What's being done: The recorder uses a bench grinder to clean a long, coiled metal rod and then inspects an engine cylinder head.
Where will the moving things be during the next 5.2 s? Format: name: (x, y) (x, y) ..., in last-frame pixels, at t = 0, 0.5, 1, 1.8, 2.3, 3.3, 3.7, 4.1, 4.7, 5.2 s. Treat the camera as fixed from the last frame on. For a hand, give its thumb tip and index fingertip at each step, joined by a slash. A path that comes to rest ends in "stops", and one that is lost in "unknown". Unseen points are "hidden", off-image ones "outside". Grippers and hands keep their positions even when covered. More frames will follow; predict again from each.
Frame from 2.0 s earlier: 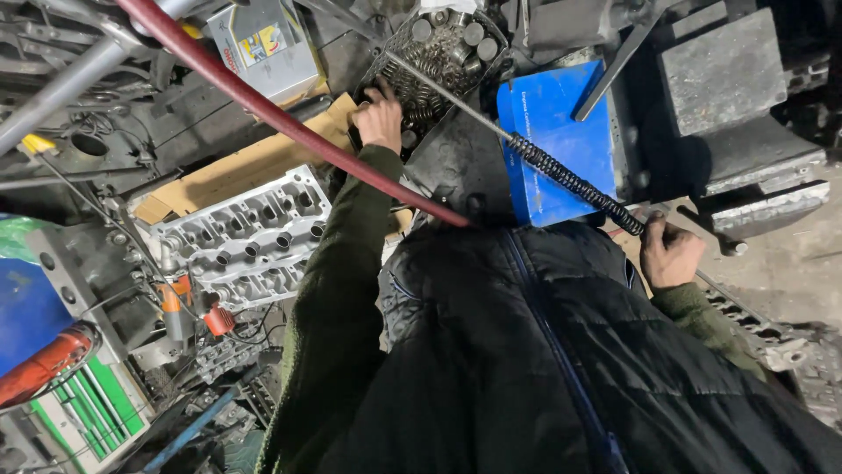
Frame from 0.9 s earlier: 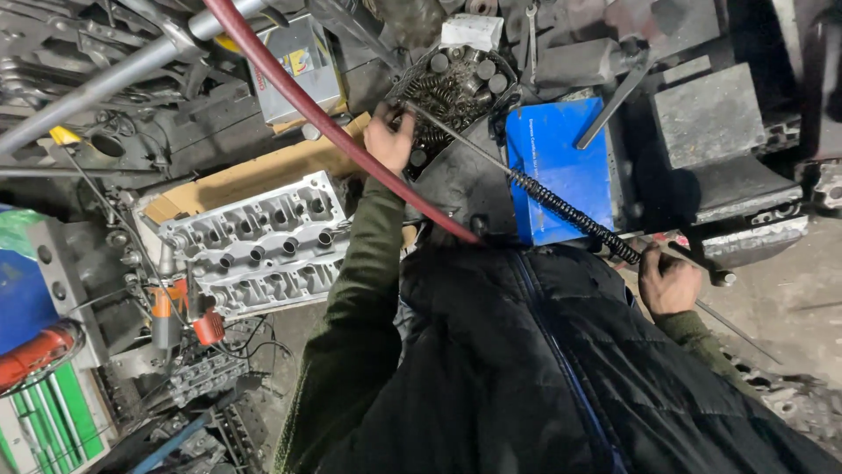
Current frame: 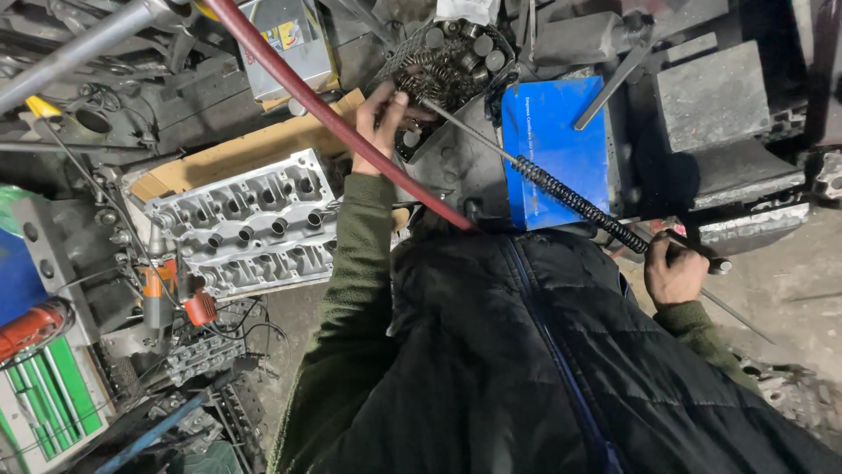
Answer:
long metal rod with coil springs: (581, 205) (553, 195) (427, 281) outside outside outside outside outside outside outside
left hand: (399, 96)/(402, 82) (349, 133)/(352, 118) (341, 294)/(306, 254) outside outside outside outside outside outside outside
right hand: (660, 236)/(660, 260) (619, 258)/(618, 271) (523, 309)/(524, 329) (250, 434)/(267, 422) outside outside outside outside outside outside

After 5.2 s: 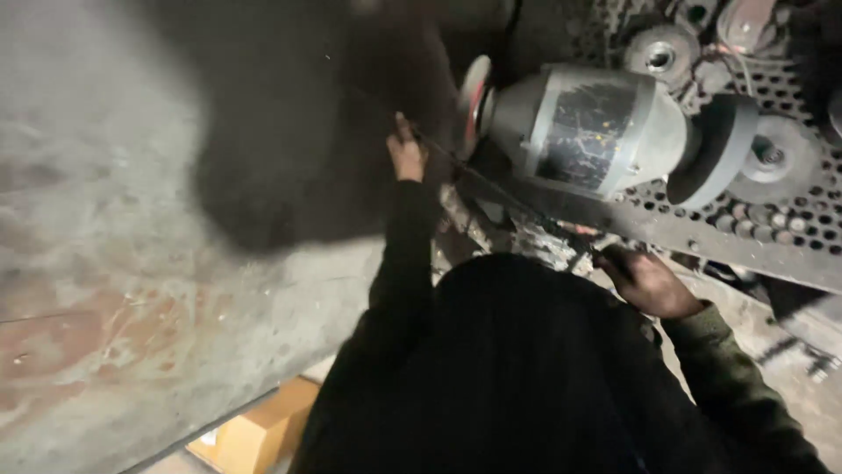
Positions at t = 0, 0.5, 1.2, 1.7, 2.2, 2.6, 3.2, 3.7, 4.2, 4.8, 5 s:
long metal rod with coil springs: (520, 205) (523, 212) (506, 201) (516, 195) (513, 188) (509, 185) (506, 188) (487, 176) (499, 190) (479, 181) (470, 176)
left hand: (396, 120)/(405, 134) (404, 123)/(413, 136) (375, 101)/(395, 107) (385, 78)/(403, 94) (380, 81)/(393, 101) (396, 92)/(400, 102) (429, 121)/(424, 122) (401, 107)/(386, 110) (420, 122)/(416, 135) (393, 110)/(391, 121) (383, 104)/(381, 114)
right hand: (604, 264)/(603, 255) (589, 264)/(603, 262) (572, 246)/(592, 250) (580, 260)/(590, 246) (571, 249)/(590, 252) (557, 245)/(577, 249) (562, 240)/(585, 246) (537, 230)/(560, 238) (551, 243)/(573, 258) (531, 223)/(552, 233) (521, 220)/(543, 227)

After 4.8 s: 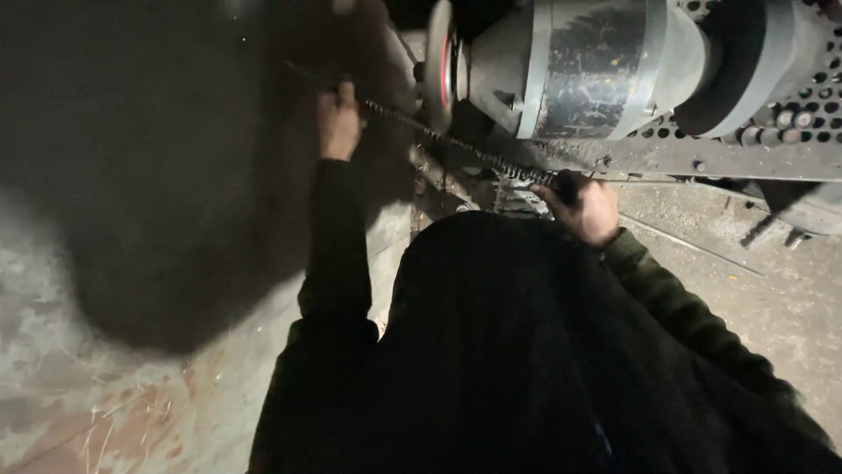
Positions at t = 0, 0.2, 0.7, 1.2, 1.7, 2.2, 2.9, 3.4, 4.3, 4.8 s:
long metal rod with coil springs: (467, 149) (456, 145) (453, 150) (472, 163) (485, 145) (468, 151) (491, 173) (510, 168) (443, 164) (471, 293)
left hand: (349, 82)/(349, 95) (337, 78)/(336, 89) (331, 73)/(328, 79) (337, 73)/(345, 85) (353, 99)/(345, 89) (344, 81)/(344, 101) (369, 93)/(375, 117) (376, 105)/(374, 125) (534, 281)/(533, 262) (416, 302)/(414, 289)
right hand: (537, 189)/(560, 194) (525, 187)/(549, 189) (536, 186)/(545, 181) (531, 201)/(541, 186) (573, 197)/(575, 174) (556, 200)/(561, 186) (579, 212)/(581, 205) (611, 204)/(619, 225) (563, 254)/(535, 246) (748, 433)/(770, 437)

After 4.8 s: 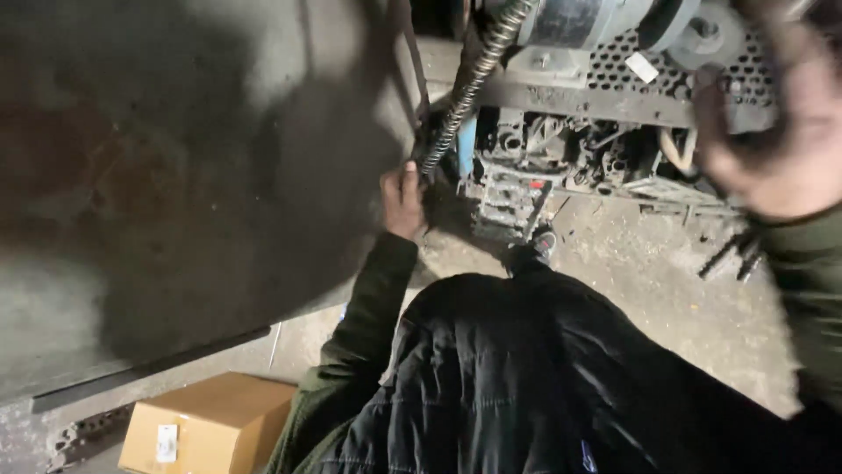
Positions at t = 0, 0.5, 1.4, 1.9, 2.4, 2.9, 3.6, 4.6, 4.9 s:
long metal rod with coil springs: (474, 82) (566, 144) (520, 81) (522, 88) (525, 78) (523, 83) (510, 69) (520, 75) (513, 77)
left hand: (411, 170)/(408, 168) (438, 117)/(429, 103) (393, 43)/(380, 27) (380, 50)/(376, 35) (400, 44)/(386, 31) (390, 44)/(379, 27) (379, 42)/(365, 23) (396, 49)/(383, 32) (390, 38)/(375, 20)
right hand: (706, 68)/(720, 29) (749, 167)/(756, 152) (603, 119)/(611, 118) (600, 120)/(616, 128) (601, 110)/(625, 121) (594, 113)/(624, 128) (587, 95)/(615, 114) (610, 107)/(636, 123) (608, 121)/(635, 138)

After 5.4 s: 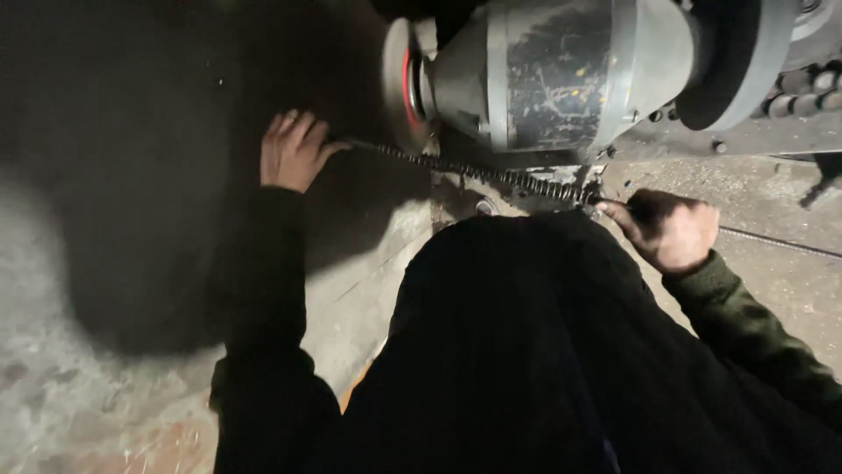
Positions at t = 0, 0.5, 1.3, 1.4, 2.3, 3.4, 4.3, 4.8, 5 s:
long metal rod with coil springs: (493, 175) (495, 177) (487, 180) (489, 170) (484, 176) (470, 171) (458, 167) (439, 158) (439, 146)
left hand: (345, 148)/(324, 129) (345, 142)/(325, 127) (337, 118)/(312, 98) (349, 139)/(325, 123) (345, 140)/(316, 126) (317, 115)/(289, 90) (313, 103)/(298, 84) (300, 107)/(284, 95) (308, 107)/(281, 82)
right hand: (607, 205)/(645, 216) (612, 215)/(657, 236) (594, 216)/(618, 221) (589, 200)/(608, 207) (581, 237)/(575, 226) (538, 212)/(549, 169) (519, 193)/(542, 183) (527, 215)/(527, 206) (543, 195)/(542, 167)

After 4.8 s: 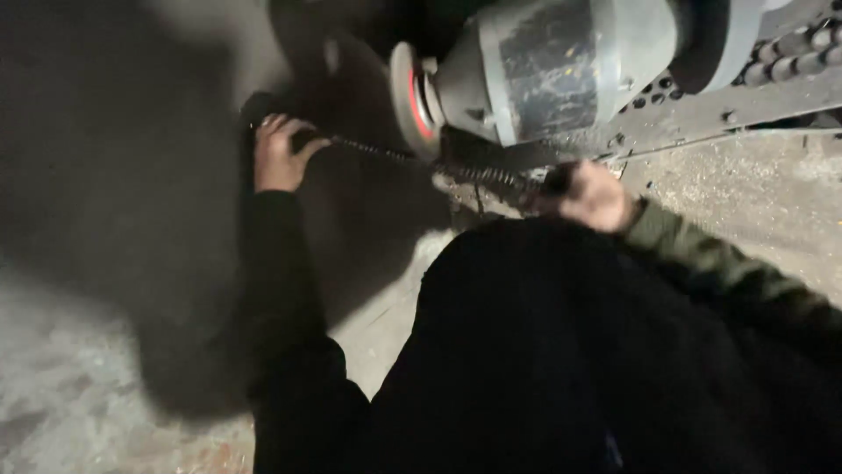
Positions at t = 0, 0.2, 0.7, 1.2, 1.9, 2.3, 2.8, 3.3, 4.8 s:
long metal rod with coil springs: (454, 171) (453, 161) (438, 171) (448, 170) (436, 170) (428, 167) (441, 172) (457, 177) (453, 171)
left hand: (323, 140)/(308, 132) (330, 141)/(305, 122) (310, 131)/(292, 122) (333, 134)/(319, 126) (315, 140)/(299, 125) (304, 131)/(290, 120) (322, 127)/(301, 116) (339, 130)/(315, 121) (353, 136)/(333, 123)
right hand: (545, 215)/(545, 207) (559, 193)/(555, 168) (529, 210)/(509, 188) (533, 187)/(534, 182) (526, 178)/(526, 163) (517, 171)/(524, 183) (524, 185)/(520, 185) (562, 195)/(558, 194) (578, 198)/(549, 195)

